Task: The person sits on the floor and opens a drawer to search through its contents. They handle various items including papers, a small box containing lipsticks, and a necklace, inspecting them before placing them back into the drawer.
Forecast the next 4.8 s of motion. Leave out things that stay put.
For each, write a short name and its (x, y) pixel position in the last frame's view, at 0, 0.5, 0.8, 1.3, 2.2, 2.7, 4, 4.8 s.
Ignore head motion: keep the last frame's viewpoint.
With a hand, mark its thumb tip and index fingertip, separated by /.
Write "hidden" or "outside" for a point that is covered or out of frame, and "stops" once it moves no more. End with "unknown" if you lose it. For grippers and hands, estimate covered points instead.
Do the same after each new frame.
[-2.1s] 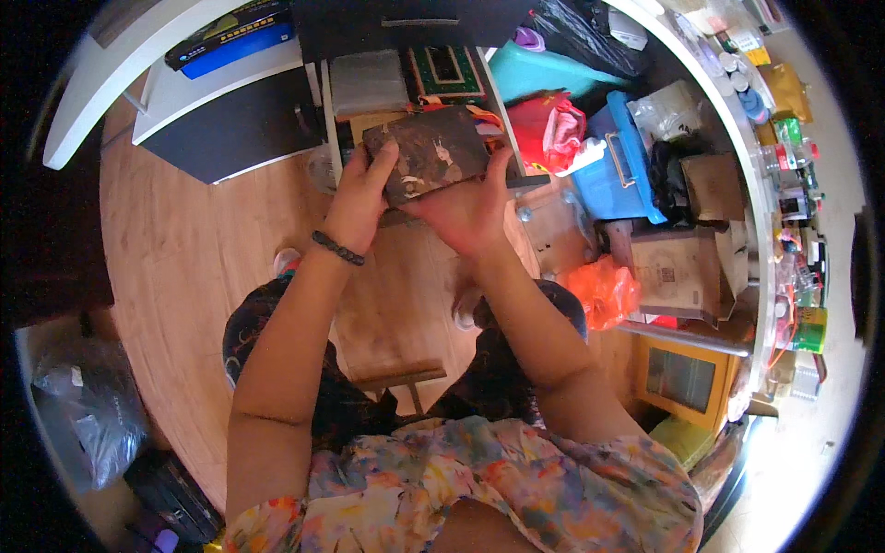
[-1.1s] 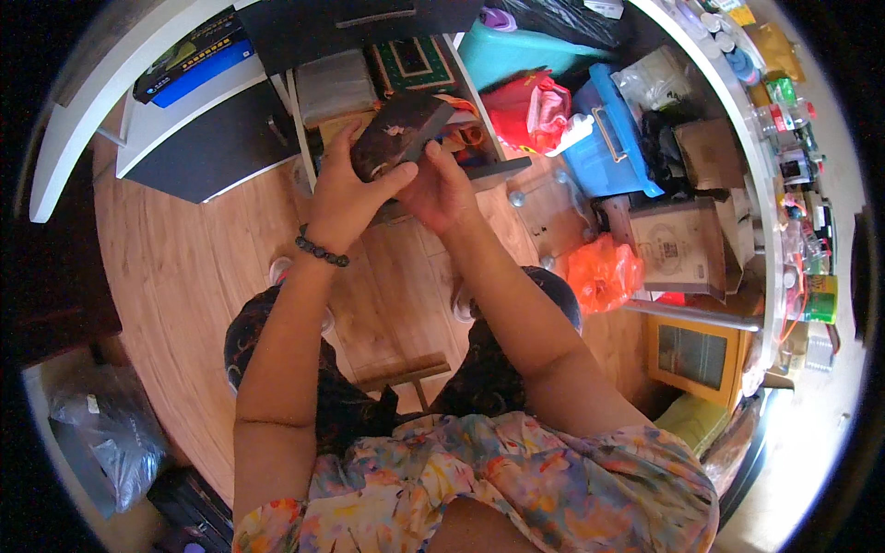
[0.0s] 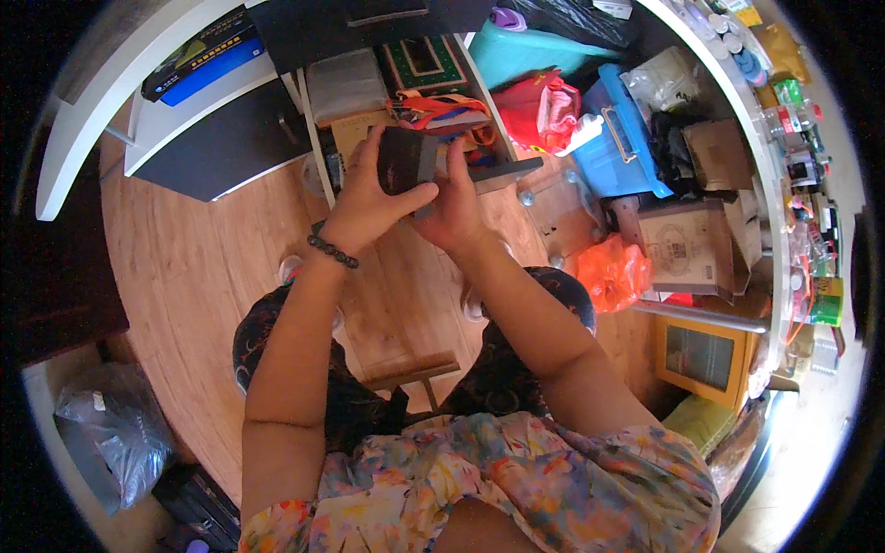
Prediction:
dark illustrated box lid: (405, 160) (401, 170) (400, 174) (404, 176) (345, 152) (343, 150) (350, 136) (350, 136)
black lipstick box tray: (434, 162) (423, 168) (423, 175) (428, 175) (422, 172) (427, 169) (604, 278) (581, 370)
gold pendant necklace: hidden hidden hidden hidden (422, 137) (427, 133) (629, 256) (602, 359)
red lip gloss tube: hidden hidden hidden hidden (409, 158) (414, 154) (607, 259) (586, 359)
gold and black lip gloss applicator cap: hidden hidden hidden hidden (423, 198) (427, 197) (583, 294) (562, 383)
left hand: (429, 192)/(383, 126) (417, 224)/(404, 129) (412, 235)/(410, 138) (407, 239)/(413, 141) (372, 217)/(331, 101) (369, 215)/(330, 101) (488, 193)/(487, 160) (552, 379)/(560, 355)
right hand: (459, 138)/(403, 130) (436, 150)/(400, 145) (433, 162)/(402, 155) (447, 168)/(406, 160) (472, 136)/(411, 127) (479, 132)/(415, 122) (651, 295)/(612, 251) (598, 384)/(608, 358)

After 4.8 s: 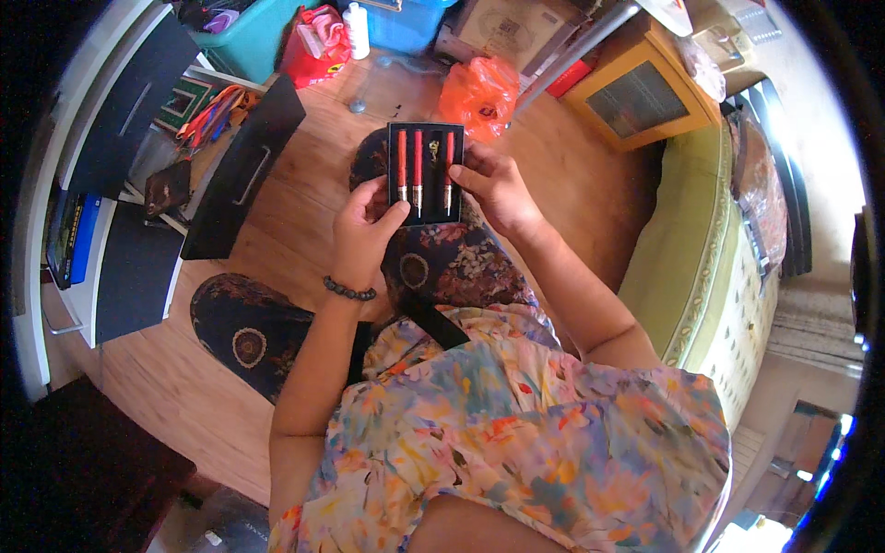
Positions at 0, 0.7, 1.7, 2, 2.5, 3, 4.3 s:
gold pendant necklace: (434, 147) hidden (481, 115) (486, 105) (503, 83) (504, 68) (491, 64)
left hand: (404, 203)/(395, 178) (415, 207)/(406, 189) (412, 206)/(403, 189) (413, 206)/(403, 189) (414, 206)/(404, 187) (414, 206)/(399, 185) (420, 154)/(425, 144)
right hand: (451, 169)/(444, 141) (442, 159)/(442, 150) (495, 114)/(485, 113) (502, 105)/(491, 103) (524, 82)/(506, 79) (526, 68)/(508, 65) (511, 63)/(492, 62)

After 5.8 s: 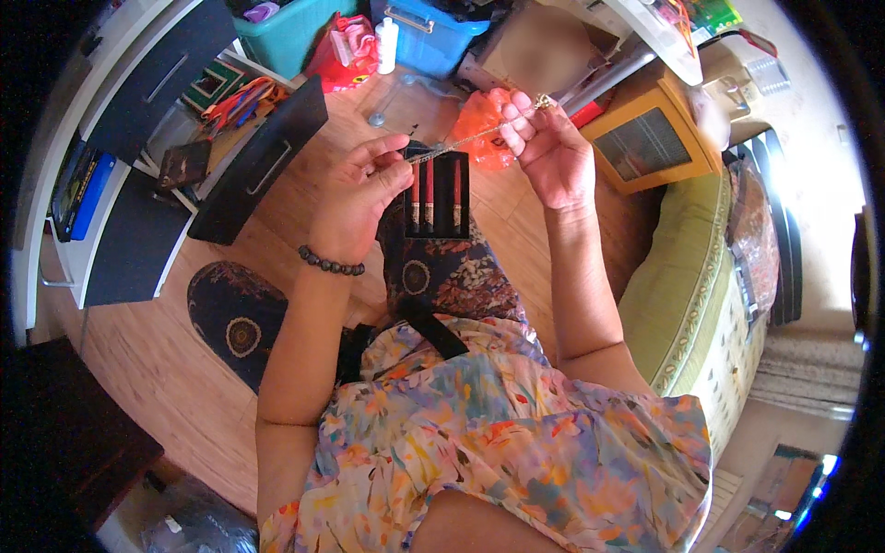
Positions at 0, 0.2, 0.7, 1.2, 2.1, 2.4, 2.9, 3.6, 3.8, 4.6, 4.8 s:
gold pendant necklace: (541, 102) (540, 102) (541, 94) (545, 81) (524, 99) (530, 96) (531, 96) (528, 100) (495, 116) (365, 174) (371, 174)
left hand: (395, 161)/(400, 141) (393, 163)/(397, 143) (396, 172)/(400, 149) (390, 168)/(396, 160) (292, 126)/(305, 132) (309, 141)/(315, 145) (284, 145)/(295, 133) (299, 127)/(305, 125) (261, 105)/(271, 104) outside outside
right hand: (555, 109)/(538, 97) (553, 108)/(538, 98) (561, 99)/(543, 91) (565, 86)/(551, 83) (540, 105)/(527, 102) (547, 101)/(535, 98) (548, 103)/(532, 93) (545, 107)/(534, 96) (507, 120)/(496, 107) (413, 180)/(388, 154) (413, 177)/(389, 154)

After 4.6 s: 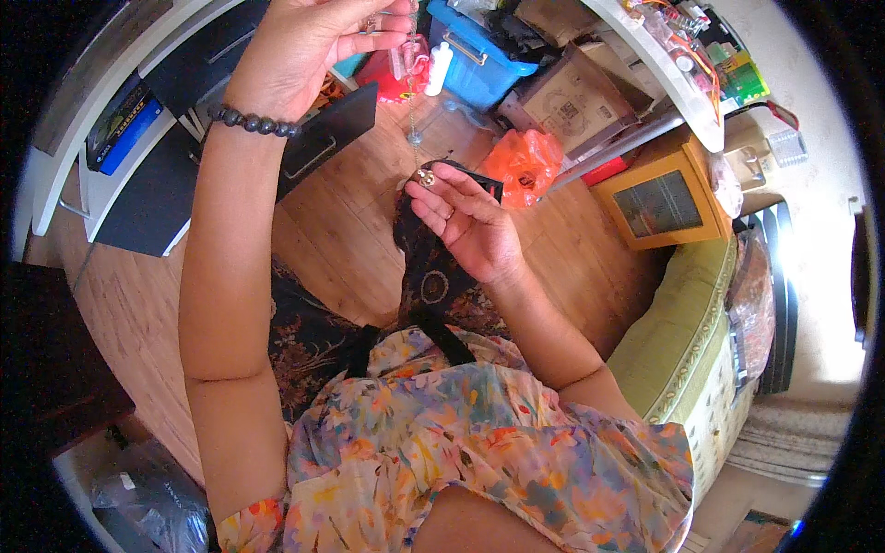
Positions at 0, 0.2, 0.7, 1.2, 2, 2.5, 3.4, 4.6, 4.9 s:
gold pendant necklace: (426, 177) (431, 178) (433, 185) (450, 195) (508, 167) (508, 171) (466, 174) (461, 145) (456, 150)
left hand: outside outside outside/(421, 1) (398, 5)/(403, 12) (375, 35)/(394, 38) (372, 23)/(407, 22) outside outside outside
right hand: (459, 194)/(441, 167) (460, 191)/(442, 166) (455, 187)/(438, 171) (461, 191)/(452, 184) (527, 171)/(520, 172) (525, 176)/(521, 179) (477, 178)/(465, 157) (467, 162)/(445, 115) (466, 171)/(439, 129)

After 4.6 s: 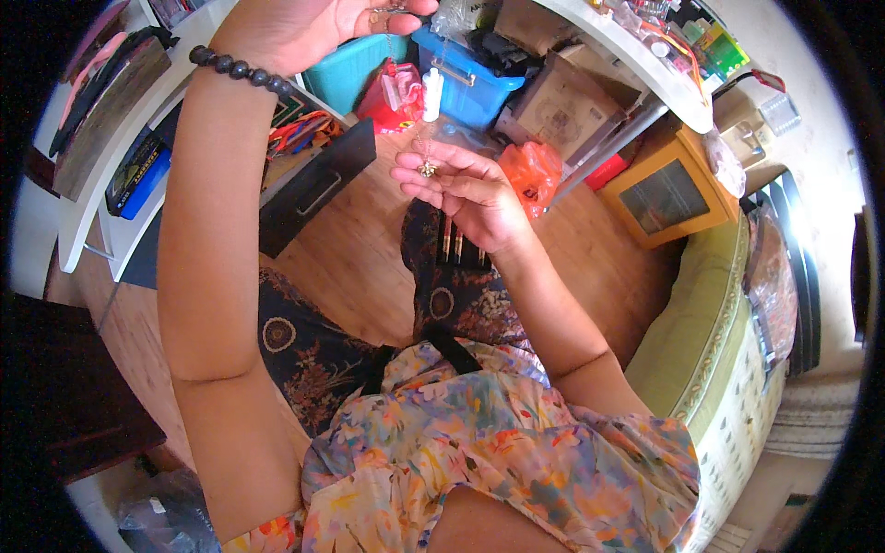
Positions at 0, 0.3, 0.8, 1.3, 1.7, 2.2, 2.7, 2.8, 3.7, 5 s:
gold pendant necklace: (427, 169) (426, 173) (425, 173) (435, 167) (466, 162) (524, 216) (504, 231) (503, 230) hidden (456, 237)
red lip gloss tube: (458, 219) (458, 219) (458, 219) (458, 219) (458, 219) (458, 219) (457, 218) (457, 217) (434, 201) (439, 185)
gold and black lip gloss applicator cap: (458, 247) (458, 247) (458, 247) (458, 247) (458, 247) (458, 247) (455, 251) (455, 251) (443, 237) (478, 192)
left hand: outside outside outside outside (508, 116)/(520, 114) (459, 196)/(462, 184) (454, 237)/(457, 195) (454, 234)/(455, 194) (431, 189)/(427, 171) (430, 187)/(431, 168)
right hand: (445, 182)/(420, 143) (445, 191)/(416, 156) (444, 193)/(417, 159) (461, 162)/(430, 153) (509, 138)/(455, 144) (525, 188)/(511, 203) (486, 235)/(492, 232) (484, 237)/(492, 232) (476, 221)/(472, 209) (480, 191)/(476, 186)

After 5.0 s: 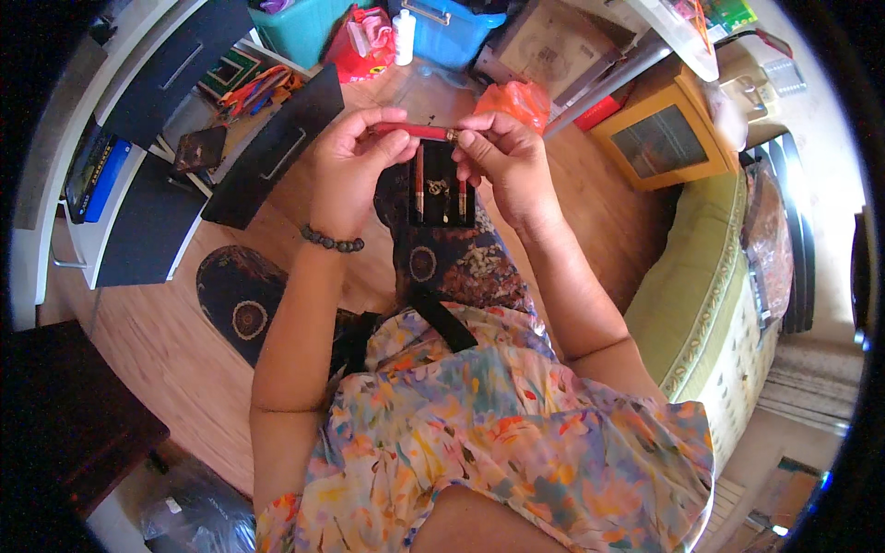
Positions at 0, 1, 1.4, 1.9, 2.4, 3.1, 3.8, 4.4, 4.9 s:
red lip gloss tube: (412, 131) (405, 135) (419, 153) (438, 142) (432, 163) (428, 154) (439, 149) (442, 142) (447, 138)
gold and black lip gloss applicator cap: (459, 137) (452, 135) (456, 145) (422, 102) (395, 156) (392, 142) (395, 136) (355, 129) (343, 123)
left hand: (401, 134)/(401, 112) (384, 142)/(386, 126) (397, 167)/(401, 156) (383, 147)/(373, 124) (385, 148)/(374, 143) (379, 130)/(386, 132) (377, 116)/(388, 120) (340, 110)/(345, 135) (326, 112)/(335, 119)
right hand: (462, 135)/(456, 130) (455, 132)/(453, 126) (456, 140)/(452, 139) (428, 128)/(415, 133) (415, 178)/(413, 163) (412, 166)/(411, 146) (420, 161)/(427, 146) (428, 157)/(435, 142) (433, 153)/(430, 126)

